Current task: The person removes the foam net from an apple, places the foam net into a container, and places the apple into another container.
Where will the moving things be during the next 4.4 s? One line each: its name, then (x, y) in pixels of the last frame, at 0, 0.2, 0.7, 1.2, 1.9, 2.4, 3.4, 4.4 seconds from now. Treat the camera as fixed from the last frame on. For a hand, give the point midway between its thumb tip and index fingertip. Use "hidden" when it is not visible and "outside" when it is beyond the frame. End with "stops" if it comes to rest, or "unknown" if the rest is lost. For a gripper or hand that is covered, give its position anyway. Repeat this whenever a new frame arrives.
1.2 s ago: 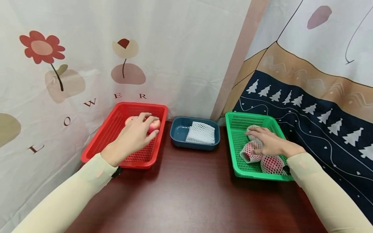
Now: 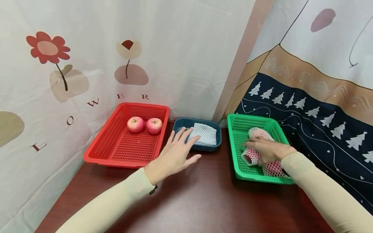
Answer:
red apple: (254, 155) (254, 155) (254, 155) (254, 155) (252, 156) (252, 156) (252, 155) (249, 149)
white foam net: (252, 156) (252, 156) (252, 156) (252, 156) (250, 156) (250, 156) (250, 155) (246, 149)
left hand: (195, 146) (201, 150) (220, 160) (231, 162) (234, 159) (235, 159) unknown

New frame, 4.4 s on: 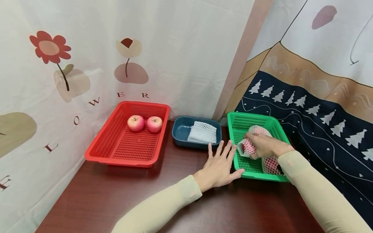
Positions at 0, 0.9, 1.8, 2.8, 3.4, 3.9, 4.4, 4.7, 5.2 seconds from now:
red apple: (249, 147) (248, 142) (248, 140) (236, 142) (225, 147) (213, 152) (204, 158) (200, 161) (198, 163)
white foam net: (247, 148) (245, 143) (245, 140) (233, 142) (222, 147) (210, 152) (202, 158) (199, 161) (197, 163)
right hand: (242, 149) (241, 143) (240, 139) (228, 142) (217, 146) (206, 152) (198, 158) (194, 161) (191, 164)

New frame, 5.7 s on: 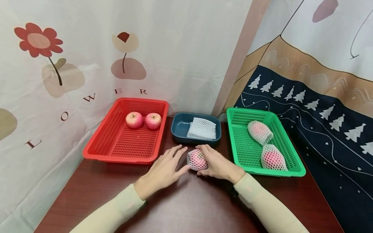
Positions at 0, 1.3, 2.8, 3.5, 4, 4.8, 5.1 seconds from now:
red apple: (198, 159) (197, 155) (190, 158) (184, 155) (182, 153) (179, 150) (178, 150)
white foam net: (197, 159) (196, 155) (197, 158) (196, 155) (197, 153) (204, 150) (205, 144)
right hand: (191, 161) (190, 157) (186, 157) (191, 155) (196, 154) (203, 145) (205, 138)

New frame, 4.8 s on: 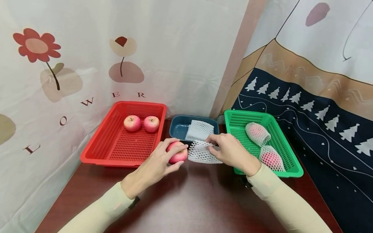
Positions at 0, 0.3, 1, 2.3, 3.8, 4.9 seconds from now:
red apple: (177, 153) (177, 152) (175, 152) (177, 156) (172, 152) (153, 130)
white foam net: (203, 152) (204, 146) (198, 130) (188, 128) (186, 132) (191, 129)
left hand: (180, 156) (179, 157) (177, 156) (179, 159) (174, 154) (153, 128)
right hand: (201, 147) (203, 140) (196, 124) (183, 129) (180, 135) (183, 129)

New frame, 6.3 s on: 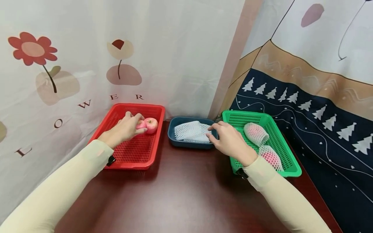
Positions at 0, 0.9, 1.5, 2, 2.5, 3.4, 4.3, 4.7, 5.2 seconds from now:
red apple: (139, 126) (137, 135) stops
left hand: (139, 125) (137, 133) (136, 136) (136, 133) (137, 130) (146, 137) (165, 142) (172, 145) (181, 147)
right hand: (203, 134) (223, 130) (228, 132) (227, 133) (227, 134) (230, 133) (237, 129) (240, 128) (242, 125)

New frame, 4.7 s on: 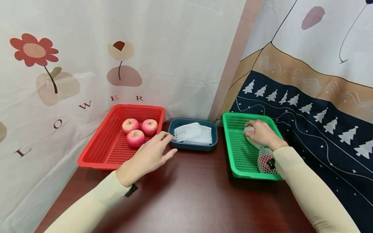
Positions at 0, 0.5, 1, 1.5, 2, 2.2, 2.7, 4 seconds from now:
left hand: (171, 146) (180, 149) (189, 151) (197, 153) (204, 155) (206, 155) (212, 155) (230, 158)
right hand: (240, 130) (242, 127) (244, 127) (245, 127) (246, 129) (245, 130) (245, 133) (246, 136)

